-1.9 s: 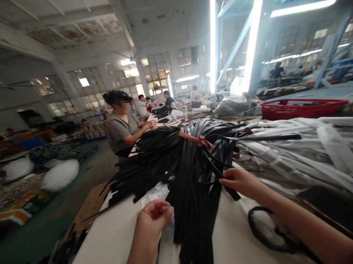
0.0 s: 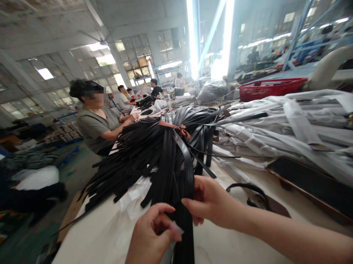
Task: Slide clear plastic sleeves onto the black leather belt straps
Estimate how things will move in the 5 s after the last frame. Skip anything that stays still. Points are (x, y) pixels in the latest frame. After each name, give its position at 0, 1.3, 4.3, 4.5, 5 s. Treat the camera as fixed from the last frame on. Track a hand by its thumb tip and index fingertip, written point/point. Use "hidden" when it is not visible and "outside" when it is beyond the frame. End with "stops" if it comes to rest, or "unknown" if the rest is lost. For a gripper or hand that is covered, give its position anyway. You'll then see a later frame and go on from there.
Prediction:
black leather belt strap: (188, 175) (185, 177) (187, 188) (183, 190) (188, 196)
clear plastic sleeve: (171, 246) (172, 249) hidden hidden (187, 261)
left hand: (178, 230)/(174, 212) (179, 233)/(175, 212) (182, 260)/(176, 213) (183, 260)/(176, 212) (188, 238)/(175, 207)
right hand: (183, 207)/(185, 203) (180, 212)/(183, 206) (181, 184)/(183, 195) (176, 198)/(181, 208) (181, 186)/(187, 195)

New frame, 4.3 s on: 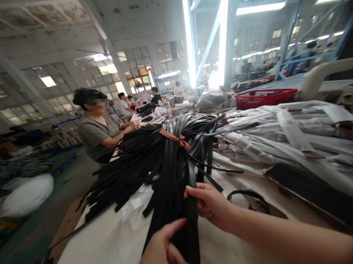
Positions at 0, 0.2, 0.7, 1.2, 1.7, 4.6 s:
black leather belt strap: (191, 194) (187, 196) (192, 201) (185, 227) (191, 238) hidden
clear plastic sleeve: hidden hidden outside outside (191, 262) hidden
left hand: outside/(179, 222) outside/(179, 221) (193, 246)/(178, 215) (187, 240)/(173, 212) (190, 239)/(172, 207) outside
right hand: (185, 191)/(186, 202) (180, 205)/(184, 216) (184, 193)/(190, 202) (175, 232)/(189, 247) (179, 217)/(184, 223) (179, 226)/(180, 221)

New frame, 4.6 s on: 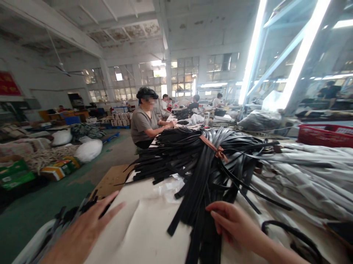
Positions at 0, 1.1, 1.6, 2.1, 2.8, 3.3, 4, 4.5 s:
black leather belt strap: (259, 194) (259, 194) (259, 194) (259, 194) (241, 174) (234, 178) (241, 175) (234, 177)
clear plastic sleeve: hidden (177, 178) (214, 222) (203, 211) (191, 211) (195, 217) (201, 222) (203, 218)
right hand: (208, 213)/(206, 213) (164, 198)/(170, 183) (213, 195)/(211, 190) (203, 203)/(203, 216) (237, 188)/(240, 182) (225, 194)/(220, 196) (222, 190)/(224, 191) (217, 197)/(214, 198)

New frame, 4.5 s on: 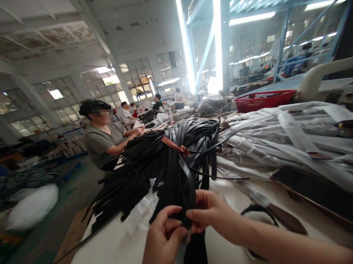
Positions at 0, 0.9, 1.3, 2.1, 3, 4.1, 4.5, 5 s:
black leather belt strap: (190, 192) (190, 201) (187, 203) (191, 205) (192, 204) (194, 205) (195, 202) (202, 211)
clear plastic sleeve: (182, 249) hidden hidden hidden hidden (192, 245) (196, 261) outside
left hand: (185, 226)/(180, 211) (203, 255)/(182, 212) (194, 237)/(171, 206) outside/(182, 216) (197, 254)/(182, 214) (198, 235)/(201, 263) (191, 230)/outside (199, 234)/(195, 244)
right hand: (186, 218)/(188, 214) (185, 206)/(197, 215) (190, 230)/(195, 227) (189, 198)/(195, 206) (189, 208)/(197, 210) (189, 203)/(203, 212) (193, 190)/(191, 197) (197, 180)/(198, 186)

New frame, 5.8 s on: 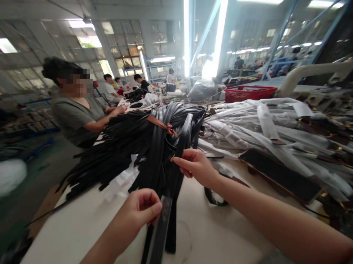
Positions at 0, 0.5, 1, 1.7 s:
black leather belt strap: (173, 180) (181, 181) hidden outside
clear plastic sleeve: (159, 235) outside hidden hidden
left hand: (167, 201)/(158, 209) (163, 231)/(157, 240) unknown
right hand: (173, 158)/(177, 164) (183, 164)/(185, 157) unknown

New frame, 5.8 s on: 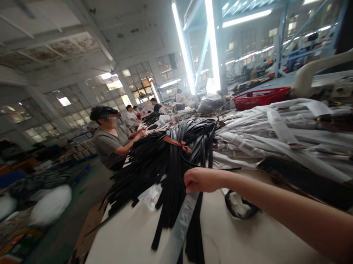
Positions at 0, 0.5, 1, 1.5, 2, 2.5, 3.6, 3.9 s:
black leather belt strap: (210, 168) (210, 168) (210, 168) (201, 168) (181, 183) (184, 177) (181, 184) (182, 183)
clear plastic sleeve: (180, 229) (184, 229) (177, 242) (161, 225) (162, 237) (173, 244) (178, 257) (177, 256)
right hand: (188, 193)/(191, 193) (188, 199)/(193, 197) (177, 225)/(177, 231) (210, 176)/(206, 171) (186, 189)/(188, 194) (181, 196)/(186, 194) (182, 206)/(188, 201) (182, 205)/(188, 201)

